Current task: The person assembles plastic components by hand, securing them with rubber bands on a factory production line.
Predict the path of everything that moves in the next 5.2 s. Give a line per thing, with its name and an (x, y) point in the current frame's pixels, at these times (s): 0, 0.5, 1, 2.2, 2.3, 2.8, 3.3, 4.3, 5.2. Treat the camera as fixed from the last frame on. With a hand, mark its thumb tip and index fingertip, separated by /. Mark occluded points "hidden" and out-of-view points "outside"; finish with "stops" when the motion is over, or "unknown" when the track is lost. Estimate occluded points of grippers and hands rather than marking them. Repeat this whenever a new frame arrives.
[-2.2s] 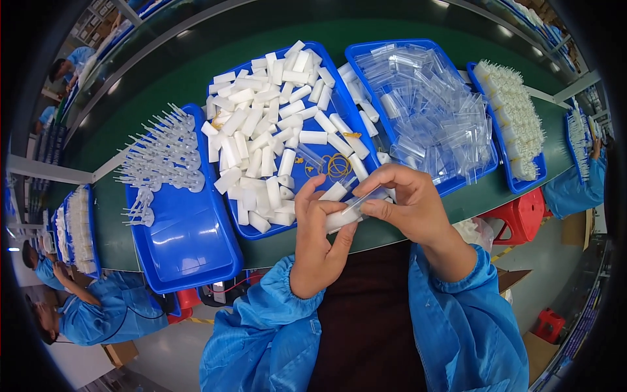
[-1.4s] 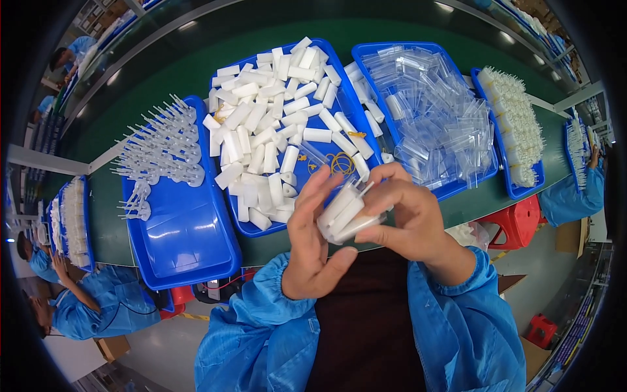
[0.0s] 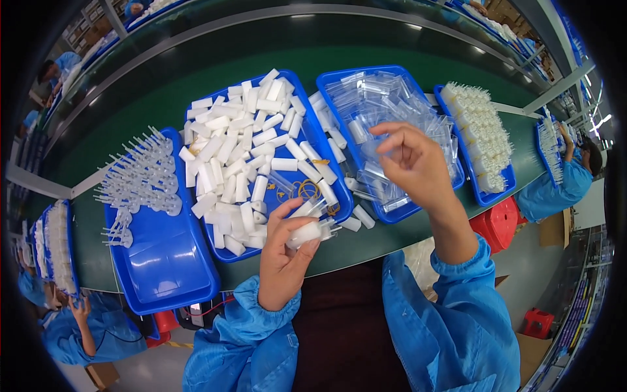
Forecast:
pronged assembly of white foam wedges: (308, 228) (310, 232) (306, 227) (304, 228) (304, 227) (307, 225) (309, 228) (314, 232) (317, 250)
clear plastic sleeve: (377, 149) (355, 210) (337, 213) (337, 215) (336, 215) (334, 218) (333, 218) (340, 225) hidden
left hand: (318, 241)/(315, 222) (320, 242)/(318, 223) (315, 238)/(311, 220) (316, 236)/(310, 222) (315, 234)/(308, 221) (312, 231)/(309, 223) (314, 235)/(308, 225) (312, 259)/(291, 205) (332, 300)/(266, 221)
right hand: (386, 162)/(382, 154) (353, 195)/(350, 175) (335, 216)/(339, 191) (340, 214)/(337, 204) (338, 214)/(336, 204) (339, 215)/(337, 205) (335, 217)/(333, 204) (344, 229)/(341, 213) (341, 272)/(336, 251)

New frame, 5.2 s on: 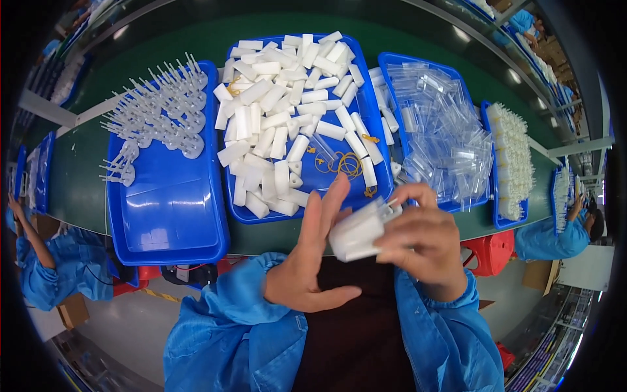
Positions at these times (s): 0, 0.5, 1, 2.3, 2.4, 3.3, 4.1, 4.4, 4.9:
pronged assembly of white foam wedges: (360, 231) (335, 254) (326, 238) (339, 222) (331, 221) (361, 224) (365, 235) (368, 237) (370, 239)
yellow rubber band: hidden (346, 165) (350, 165) (328, 261) (343, 260) (352, 225) (366, 235) (369, 237) (370, 239)
left hand: (357, 287)/(319, 188) (349, 280)/(361, 251) (350, 262)/(345, 235) (350, 233)/(325, 154) (352, 242)/(325, 158) (373, 244)/(364, 175) (369, 251)/(374, 193) (370, 253)/(380, 194) (370, 257)/(380, 194)
right hand: (379, 260)/(381, 237) (354, 200)/(351, 186) (360, 158)/(359, 157) (352, 327)/(324, 300) (392, 330)/(361, 321) (357, 231)/(368, 205) (388, 244)/(383, 221) (387, 247)/(392, 227) (390, 241)/(392, 225)

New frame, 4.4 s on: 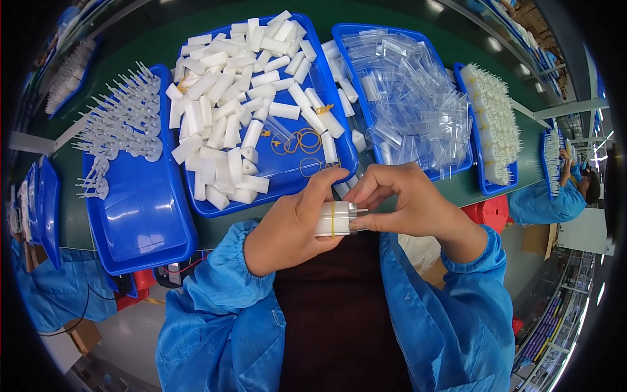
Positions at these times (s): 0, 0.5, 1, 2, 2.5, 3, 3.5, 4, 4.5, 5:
pronged assembly of white foam wedges: (335, 218) (339, 219) (337, 214) (347, 220) (347, 220) (347, 216) (346, 206) (351, 213) (355, 223) (353, 220)
yellow rubber band: (333, 218) (337, 219) (332, 215) (343, 221) (342, 221) (346, 217) (342, 207) (349, 214) (351, 225) (349, 220)
left hand: (341, 234)/(341, 170) (342, 238)/(345, 171) (348, 241)/(343, 171) (356, 239)/(352, 161) (356, 240)/(349, 153) (356, 235)/(344, 147) (353, 231)/(353, 170) (356, 233)/(363, 198) (353, 239)/(367, 213) (351, 234)/(362, 209)
right hand: (357, 227)/(360, 205) (360, 220)/(361, 202) (362, 217)/(355, 197) (366, 229)/(363, 203) (371, 229)/(363, 201) (378, 226)/(367, 211) (364, 229)/(360, 189) (374, 220)/(367, 194) (371, 237)/(370, 208) (367, 230)/(368, 208)

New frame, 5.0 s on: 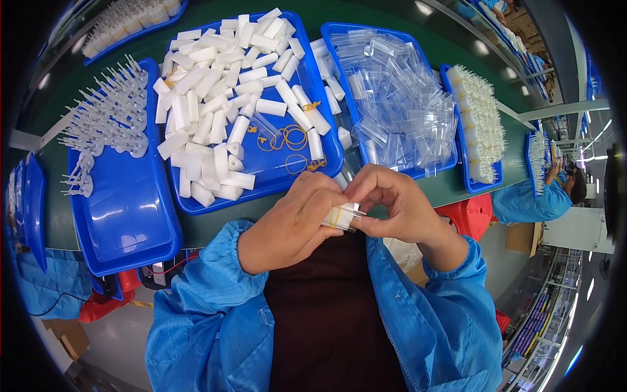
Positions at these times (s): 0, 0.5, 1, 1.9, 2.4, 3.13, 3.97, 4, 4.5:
pronged assembly of white foam wedges: (340, 216) (337, 210) (335, 211) (332, 195) (340, 201) (337, 191) (328, 182) stops
yellow rubber band: (336, 216) (333, 210) (330, 211) (324, 196) (338, 208) (336, 200) (327, 196) stops
left hand: (338, 230)/(349, 205) (336, 225)/(345, 196) (337, 229)/(346, 192) (339, 212)/(334, 176) (337, 206)/(335, 168) (346, 209)/(335, 165) (359, 196)/(340, 163) (359, 196)/(338, 163) (355, 197)/(339, 170)
right hand: (354, 226)/(355, 203) (353, 218)/(349, 191) (352, 227)/(350, 196) (367, 210)/(360, 165) (324, 234)/(348, 164) (329, 209)/(349, 166) (325, 209)/(337, 165) (325, 210)/(336, 167) (332, 204)/(345, 168)

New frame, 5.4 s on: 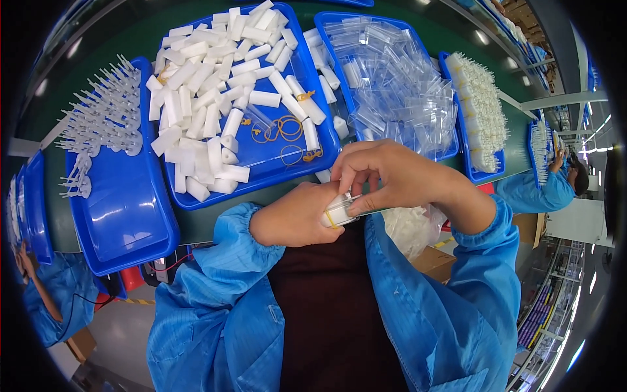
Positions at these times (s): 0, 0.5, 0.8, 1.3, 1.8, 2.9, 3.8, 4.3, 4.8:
pronged assembly of white foam wedges: (338, 211) (336, 210) (335, 212) (335, 210) (335, 210) (347, 201) (346, 208) (356, 221) (360, 212)
yellow rubber band: (329, 216) (328, 215) (328, 217) (325, 215) (325, 215) (337, 204) (330, 209) hidden hidden
left hand: (341, 231)/(347, 203) (335, 230)/(345, 206) (336, 231)/(345, 208) (338, 237)/(346, 212) (339, 238)/(347, 215) (353, 217)/(346, 171) (347, 223)/(349, 186) (343, 212)/(351, 188) (341, 207)/(357, 189)
right hand: (355, 214)/(346, 193) (353, 209)/(350, 191) (355, 213)/(351, 194) (357, 215)/(345, 191) (354, 216)/(347, 190) (359, 220)/(354, 180) (351, 232)/(351, 185) (351, 237)/(356, 206) (369, 226)/(364, 194)

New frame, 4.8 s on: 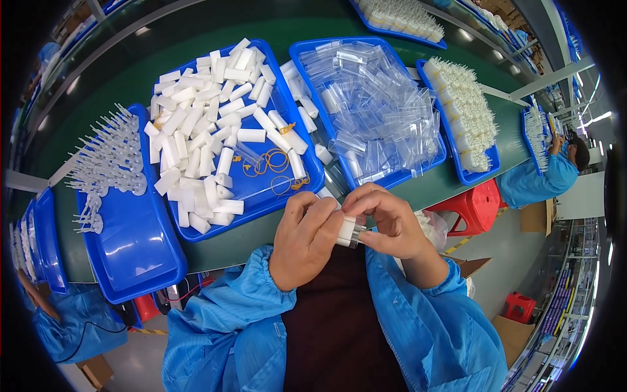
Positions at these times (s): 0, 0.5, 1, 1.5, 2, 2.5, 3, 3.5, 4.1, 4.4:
pronged assembly of white foam wedges: (348, 230) (335, 234) (506, 161) (476, 159) hidden hidden hidden hidden hidden hidden
translucent pronged plastic base: (93, 223) (93, 223) (93, 223) (93, 223) (93, 223) (99, 199) (120, 224) (115, 248) (228, 246) (238, 234)
white foam wedge: hidden hidden hidden hidden hidden hidden (230, 79) (320, 151) (266, 174) (278, 171)
left hand: (332, 228)/(341, 210) (336, 245)/(325, 214) (332, 259)/(330, 205) (238, 252)/(227, 226) (134, 233)/(126, 226) (102, 195)/(101, 188) (111, 239)/(95, 223) (124, 250)/(116, 245) (237, 264)/(217, 247) (238, 248)/(221, 231)
right hand: (359, 243)/(349, 214) (340, 265)/(333, 227) (501, 159)/(513, 157) (484, 155)/(484, 152) (521, 149)/(524, 140) (205, 127)/(182, 118) (239, 94)/(227, 91) (317, 157)/(314, 115) (274, 156)/(252, 142) (286, 154)/(265, 143)

